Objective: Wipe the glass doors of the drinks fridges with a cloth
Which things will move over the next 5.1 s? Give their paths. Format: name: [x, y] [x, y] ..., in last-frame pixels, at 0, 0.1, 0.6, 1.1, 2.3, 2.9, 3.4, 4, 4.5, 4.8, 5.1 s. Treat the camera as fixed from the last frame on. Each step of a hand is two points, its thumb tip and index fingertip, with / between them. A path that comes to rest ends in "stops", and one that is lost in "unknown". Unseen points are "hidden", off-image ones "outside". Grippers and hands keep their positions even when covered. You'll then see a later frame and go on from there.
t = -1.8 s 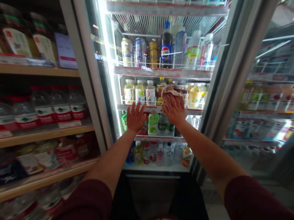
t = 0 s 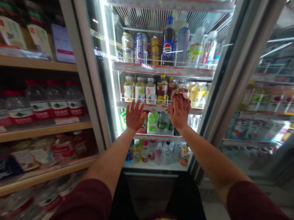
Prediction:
beige and pink patterned cloth: [180, 95] [170, 94] [180, 99] [182, 98] [180, 96] [173, 95] [163, 96] [179, 96] [170, 98] stops
right hand: [170, 107]/[173, 97] [164, 107]/[164, 96] [171, 111]/[173, 101] [175, 109]/[176, 99] [172, 107]/[172, 97] [168, 107]/[165, 97] [162, 107]/[156, 98] [174, 107]/[172, 98] [167, 110]/[163, 100] [168, 110]/[164, 101] [169, 112]/[165, 103]

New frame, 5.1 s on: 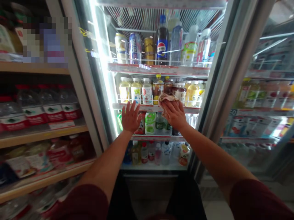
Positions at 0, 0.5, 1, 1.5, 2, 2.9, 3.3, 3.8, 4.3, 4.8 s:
beige and pink patterned cloth: [168, 99] [168, 100] [171, 99] [175, 98] [170, 102] [172, 103] [175, 103] stops
right hand: [166, 111]/[161, 103] [167, 112]/[162, 103] [168, 110]/[165, 101] [171, 109]/[168, 100] [167, 113]/[162, 105] [169, 114]/[165, 105] [170, 115]/[170, 106] [171, 113]/[167, 106] [170, 115]/[167, 106] [170, 116]/[168, 108]

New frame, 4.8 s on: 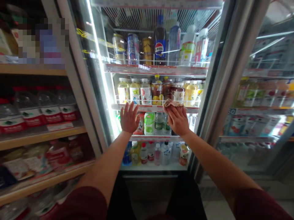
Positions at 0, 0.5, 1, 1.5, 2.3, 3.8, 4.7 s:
beige and pink patterned cloth: [173, 105] [173, 106] [173, 108] [172, 110] [171, 114] stops
right hand: [169, 116]/[166, 108] [169, 117]/[166, 108] [169, 118]/[166, 109] [169, 120]/[165, 113] [167, 121]/[165, 118] [168, 122]/[165, 115] [166, 122]/[165, 114]

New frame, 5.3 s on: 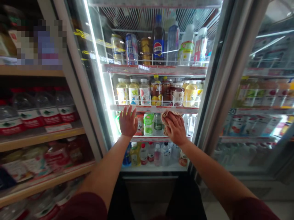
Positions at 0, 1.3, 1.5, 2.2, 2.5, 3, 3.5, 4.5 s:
beige and pink patterned cloth: [171, 118] [171, 96] [159, 111] [157, 98] [163, 84] [152, 101] [152, 93] [157, 92]
left hand: [137, 119]/[136, 109] [142, 108]/[141, 97] [142, 108]/[141, 97] [142, 108]/[141, 97] [142, 108]/[140, 97] [159, 113]/[160, 102] [161, 103]/[162, 92] [160, 95]/[165, 84]
right hand: [167, 126]/[165, 118] [164, 110]/[161, 99] [161, 116]/[154, 109] [158, 104]/[151, 95] [157, 95]/[153, 83] [174, 98]/[169, 88] [184, 103]/[183, 92] [183, 104]/[183, 93]

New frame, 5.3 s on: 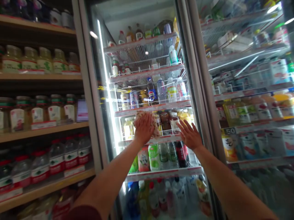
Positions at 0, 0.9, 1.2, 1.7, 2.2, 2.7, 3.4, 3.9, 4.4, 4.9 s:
beige and pink patterned cloth: [146, 123] [143, 132] [129, 129] [128, 130] [142, 141] [154, 148] [161, 164] [151, 158] [138, 163] [127, 161]
left hand: [153, 126]/[151, 115] [149, 134]/[149, 123] [137, 130]/[135, 120] [136, 132]/[133, 122] [153, 147]/[149, 136] [162, 154]/[157, 143] [168, 169]/[161, 156] [157, 164]/[147, 153] [145, 166]/[134, 157] [134, 161]/[123, 157]
right hand: [181, 132]/[177, 123] [181, 133]/[178, 124] [181, 134]/[178, 125] [180, 133]/[179, 124] [181, 134]/[180, 124] [182, 142]/[182, 131] [183, 146]/[182, 134] stops

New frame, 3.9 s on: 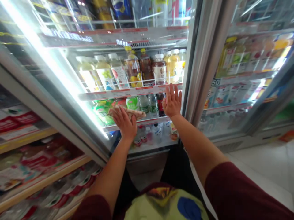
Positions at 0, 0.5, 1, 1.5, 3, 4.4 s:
beige and pink patterned cloth: [127, 112] [110, 118] [95, 117] [85, 95] [137, 86] [65, 84]
left hand: [134, 117]/[121, 107] [120, 120]/[104, 113] [105, 117]/[87, 113] [97, 99]/[74, 91] [144, 95]/[141, 77] [77, 86]/[53, 73]

